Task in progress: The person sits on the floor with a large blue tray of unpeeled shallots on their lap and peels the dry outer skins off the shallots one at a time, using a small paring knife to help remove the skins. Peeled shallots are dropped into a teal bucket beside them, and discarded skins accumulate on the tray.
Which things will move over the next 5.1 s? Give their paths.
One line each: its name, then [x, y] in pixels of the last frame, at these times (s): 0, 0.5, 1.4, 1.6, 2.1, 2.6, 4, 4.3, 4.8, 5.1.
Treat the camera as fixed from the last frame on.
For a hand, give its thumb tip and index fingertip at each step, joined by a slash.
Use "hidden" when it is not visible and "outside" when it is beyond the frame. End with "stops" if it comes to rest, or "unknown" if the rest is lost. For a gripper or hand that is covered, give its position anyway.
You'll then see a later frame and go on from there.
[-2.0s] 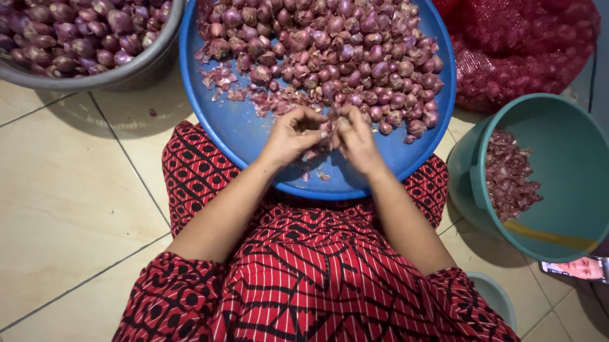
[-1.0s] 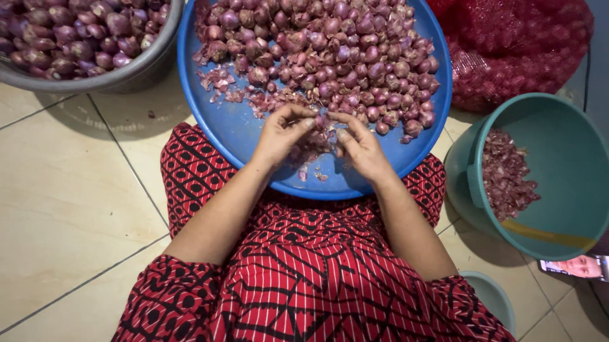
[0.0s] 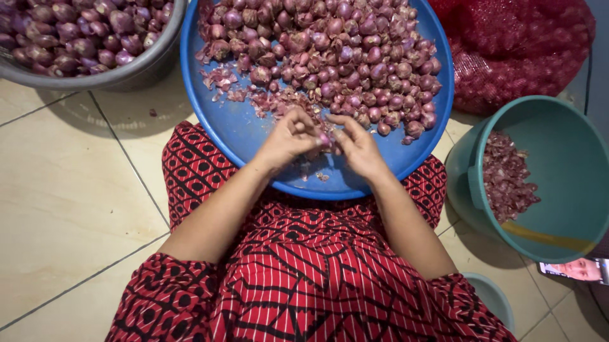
small paring knife with green handle: [331, 124] [339, 124] [339, 121] [338, 123] [340, 126] [327, 121] [336, 123] [337, 122] [332, 119] [342, 119]
plump purple shallot: hidden hidden hidden hidden hidden [306, 98] [326, 130] [324, 122] [319, 125] [316, 126]
left hand: [316, 135]/[308, 122] [265, 85]/[266, 81] [288, 87]/[289, 80] [262, 71]/[262, 66] [258, 73]/[261, 58] [304, 104]/[304, 86] [328, 137]/[323, 124] [321, 123]/[316, 114] [320, 130]/[316, 116] [318, 134]/[318, 116]
right hand: [335, 131]/[328, 117] [343, 127]/[337, 117] [344, 125]/[337, 118] [343, 125]/[336, 117] [343, 123]/[332, 118] [333, 124]/[327, 103] [338, 124]/[337, 122] [341, 134]/[337, 115] [341, 130]/[336, 118] [347, 130]/[342, 111]

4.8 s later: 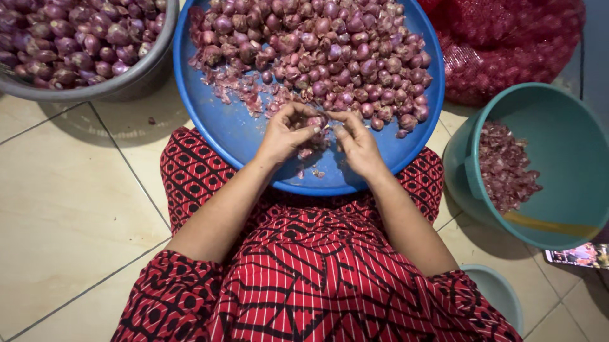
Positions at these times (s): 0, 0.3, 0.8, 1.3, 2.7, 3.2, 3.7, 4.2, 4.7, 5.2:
small paring knife with green handle: [327, 117] [337, 115] [333, 121] [351, 122] [337, 123] [325, 131] [329, 124] [330, 126] [326, 131] [334, 127]
plump purple shallot: [315, 123] [312, 124] [317, 127] [326, 134] [320, 129] [320, 140] [322, 136] [319, 138] [318, 139] [321, 121]
left hand: [316, 128]/[311, 115] [315, 131]/[314, 114] [316, 132]/[316, 118] [321, 141]/[323, 118] [317, 135]/[315, 120] [314, 131]/[315, 125] [316, 128]/[319, 121] [315, 129]/[316, 121] [316, 132]/[310, 126] [314, 125]/[312, 113]
right hand: [337, 127]/[332, 115] [342, 126]/[336, 108] [338, 132]/[333, 117] [335, 126]/[338, 125] [342, 130]/[338, 118] [332, 140]/[328, 126] [339, 133]/[332, 120] [338, 139]/[332, 116] [332, 140]/[328, 121] [338, 138]/[333, 118]

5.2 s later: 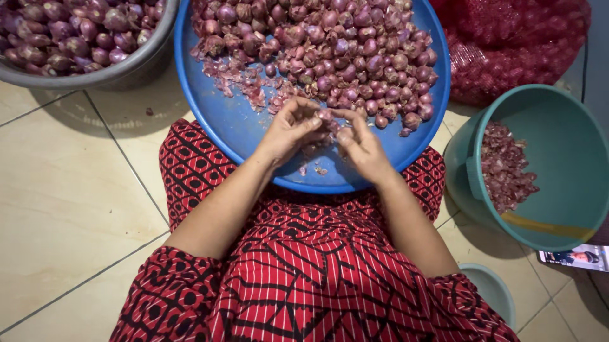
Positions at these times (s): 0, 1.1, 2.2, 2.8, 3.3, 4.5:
small paring knife with green handle: [337, 123] [353, 120] [361, 117] [365, 114] [346, 106] [349, 95]
plump purple shallot: [324, 117] [325, 129] [270, 78] hidden hidden hidden
glossy violet shallot: hidden hidden hidden hidden [319, 113] [305, 108]
left hand: [316, 121]/[315, 109] [315, 126]/[322, 115] [265, 75]/[256, 70] [280, 58]/[281, 54] [313, 110]/[314, 106] [301, 103]/[301, 102]
right hand: [341, 135]/[336, 115] [342, 118]/[339, 123] [345, 122]/[342, 116] [355, 114]/[343, 112] [327, 111]/[328, 106] [340, 99]/[344, 93]

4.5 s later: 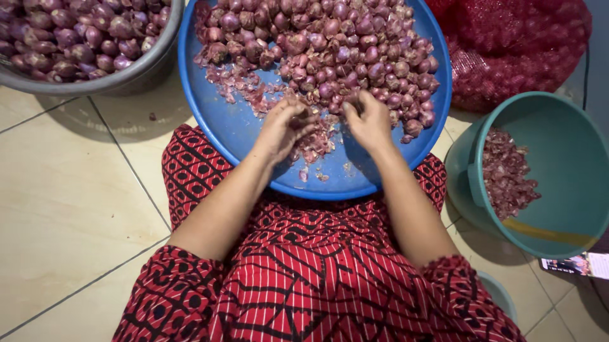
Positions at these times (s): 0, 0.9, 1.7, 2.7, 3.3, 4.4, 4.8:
small paring knife with green handle: [350, 102] [330, 116] [330, 117] [330, 116] [326, 119] [336, 105] [361, 112]
glossy violet shallot: [306, 114] [314, 113] [318, 113] [317, 119] [315, 117] [327, 126] [319, 131]
left hand: [303, 109]/[303, 108] [311, 117]/[314, 104] [311, 116]/[312, 108] [317, 124]/[313, 109] [315, 121]/[312, 109] [324, 130]/[320, 119] [314, 113]/[307, 121]
right hand: [341, 105]/[345, 100] [331, 126]/[324, 111] [335, 129]/[329, 112] [335, 130]/[331, 114] [333, 130]/[329, 111] [343, 113]/[340, 107] [358, 129]/[371, 113]

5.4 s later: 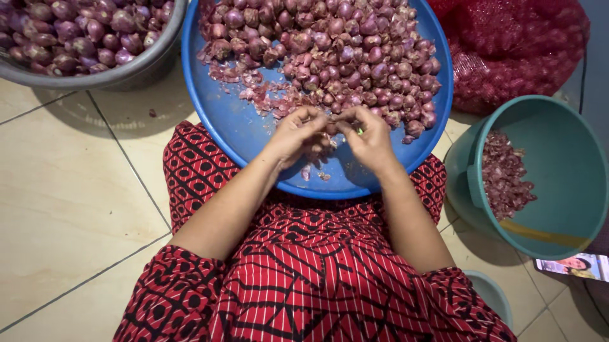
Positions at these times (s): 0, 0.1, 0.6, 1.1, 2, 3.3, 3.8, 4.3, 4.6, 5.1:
small paring knife with green handle: [354, 123] [353, 125] [330, 120] [328, 117] [333, 119] [330, 122] [335, 120] stops
glossy violet shallot: [309, 137] [308, 138] [298, 122] stops
reddish purple shallot: [332, 124] [329, 124] [323, 124] [324, 125] [325, 125] [323, 127] [323, 119] stops
right hand: [343, 125]/[343, 118] [344, 125]/[343, 120] [336, 131]/[335, 110] [335, 127]/[333, 120] [346, 128]/[340, 122] [340, 135]/[335, 121] [339, 135]/[335, 114] [346, 126]/[340, 111] [335, 135]/[332, 115] [342, 135]/[336, 116]

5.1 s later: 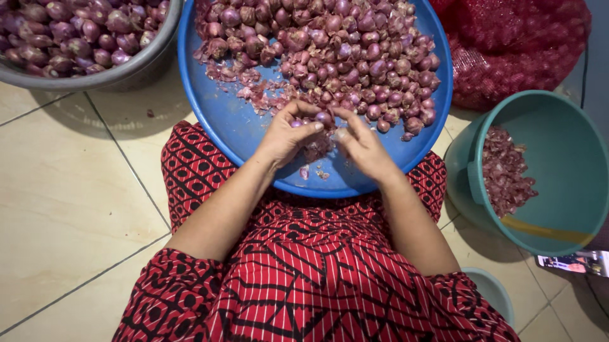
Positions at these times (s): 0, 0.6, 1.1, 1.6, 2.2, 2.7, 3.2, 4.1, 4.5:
small paring knife with green handle: [334, 119] [330, 120] [350, 113] [348, 114] [328, 125] [330, 121] [340, 120] [358, 117] [354, 109]
reddish purple shallot: [323, 118] [319, 116] [329, 132] [328, 133] [319, 125] [323, 126] hidden hidden hidden
left hand: [319, 125]/[316, 112] [314, 118]/[312, 112] [325, 135]/[325, 124] [326, 137]/[324, 122] [320, 127]/[315, 113] [328, 131]/[320, 125] unknown
right hand: [341, 132]/[335, 114] [337, 132]/[332, 113] [338, 119]/[344, 124] [336, 125]/[337, 122] [338, 132]/[333, 115] [337, 127]/[338, 125] [381, 100]/[373, 106] [342, 121]/[343, 107] [356, 115]/[352, 101]

